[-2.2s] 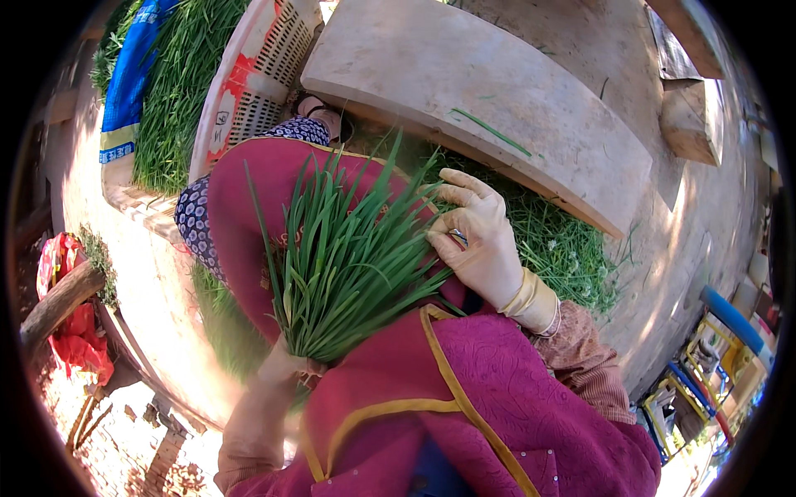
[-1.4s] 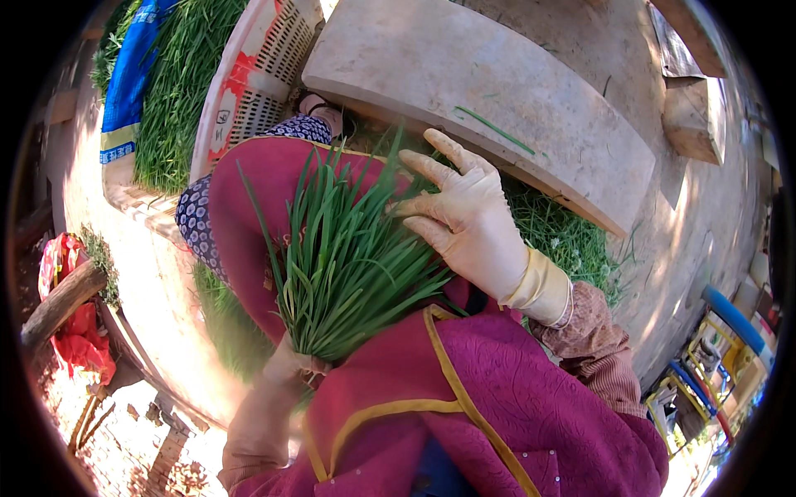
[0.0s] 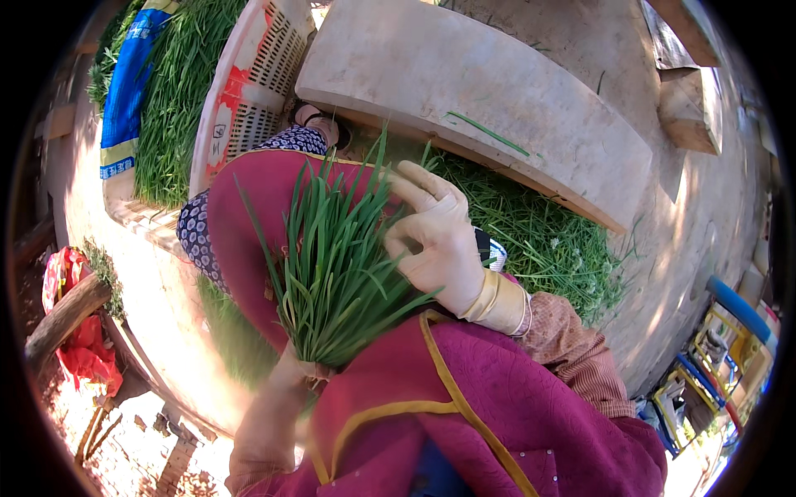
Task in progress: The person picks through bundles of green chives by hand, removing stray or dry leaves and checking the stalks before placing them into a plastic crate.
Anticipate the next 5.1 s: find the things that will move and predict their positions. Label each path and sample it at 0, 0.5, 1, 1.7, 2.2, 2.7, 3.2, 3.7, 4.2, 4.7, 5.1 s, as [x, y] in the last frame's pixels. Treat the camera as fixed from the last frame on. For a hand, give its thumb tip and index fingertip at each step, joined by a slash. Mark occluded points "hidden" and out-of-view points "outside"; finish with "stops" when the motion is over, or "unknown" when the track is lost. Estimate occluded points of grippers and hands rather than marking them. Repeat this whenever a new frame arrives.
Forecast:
bunch of green chives: [338, 286] [347, 279] [345, 289] [350, 288] [357, 285] [278, 63] [476, 107] [492, 114] [422, 163] [400, 186] [388, 204]
left hand: [332, 375]/[338, 317] [330, 374]/[335, 317] [331, 379]/[334, 321] [334, 381]/[339, 315] [330, 382]/[337, 343] [208, 112]/[237, 20] [377, 155]/[448, 99] [355, 193]/[331, 101] [448, 254]/[445, 212] [426, 260]/[437, 219] [408, 297]/[433, 240]
right hand: [400, 247]/[401, 242] [490, 187]/[481, 173] [380, 186]/[351, 146] [412, 133]/[405, 137] [406, 214]/[365, 164] [517, 268]/[432, 208] [484, 95]/[440, 80] [506, 100]/[451, 72] [428, 136]/[389, 144] [465, 198]/[404, 207] [391, 210]/[372, 214]

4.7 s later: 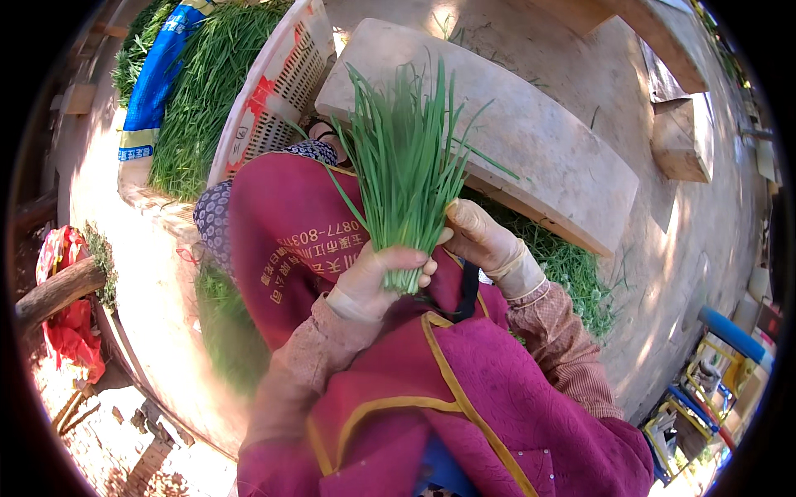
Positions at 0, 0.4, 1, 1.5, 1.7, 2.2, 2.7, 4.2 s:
bunch of green chives: [403, 193] [392, 204] [335, 235] [286, 205] [282, 208] [281, 216] [283, 221] [248, 195]
left hand: [421, 256]/[433, 226] [404, 276]/[428, 242] [311, 183]/[334, 190] [224, 185]/[234, 183] [218, 193]/[228, 189] [211, 220]/[221, 200] [222, 234]/[228, 216] [184, 164]/[194, 166]
right hand: [457, 201]/[405, 210] [394, 208]/[377, 214] [355, 248]/[349, 236] [428, 232]/[403, 217] [394, 233]/[390, 211] [376, 219]/[383, 207] [382, 216]/[387, 207] [479, 201]/[481, 157]

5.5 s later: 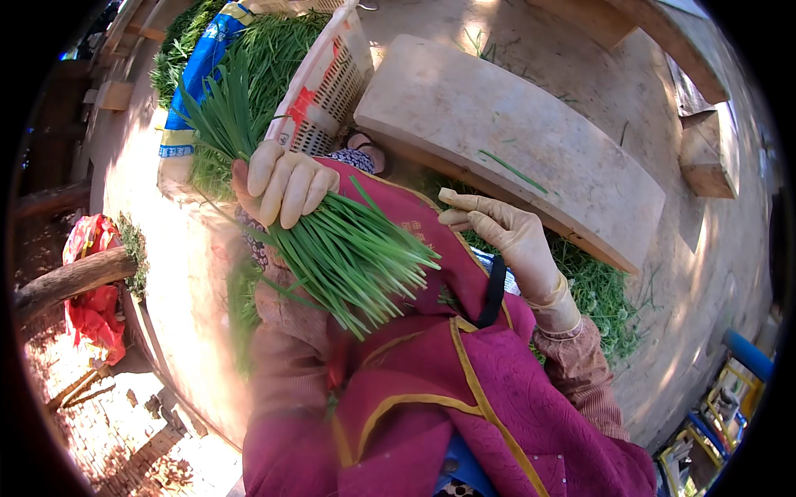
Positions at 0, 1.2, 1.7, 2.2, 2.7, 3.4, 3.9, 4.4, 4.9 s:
bunch of green chives: [298, 211] [408, 177] [469, 178] [463, 161] [448, 118] [477, 174] [409, 225] [409, 228] [421, 241]
left hand: [231, 166]/[248, 191] [416, 114]/[419, 122] [434, 88]/[445, 100] [469, 237]/[470, 197] [379, 151]/[398, 90] [437, 270]/[374, 156] [416, 294]/[432, 252] [418, 303]/[432, 253] [417, 323]/[431, 274]
right hand: [468, 219]/[449, 203] [428, 201]/[400, 187] [475, 183]/[439, 182] [458, 172]/[431, 163] [409, 254]/[405, 198] [462, 186]/[431, 165] [462, 253]/[460, 247] [455, 246]/[463, 244] [497, 208]/[497, 206]

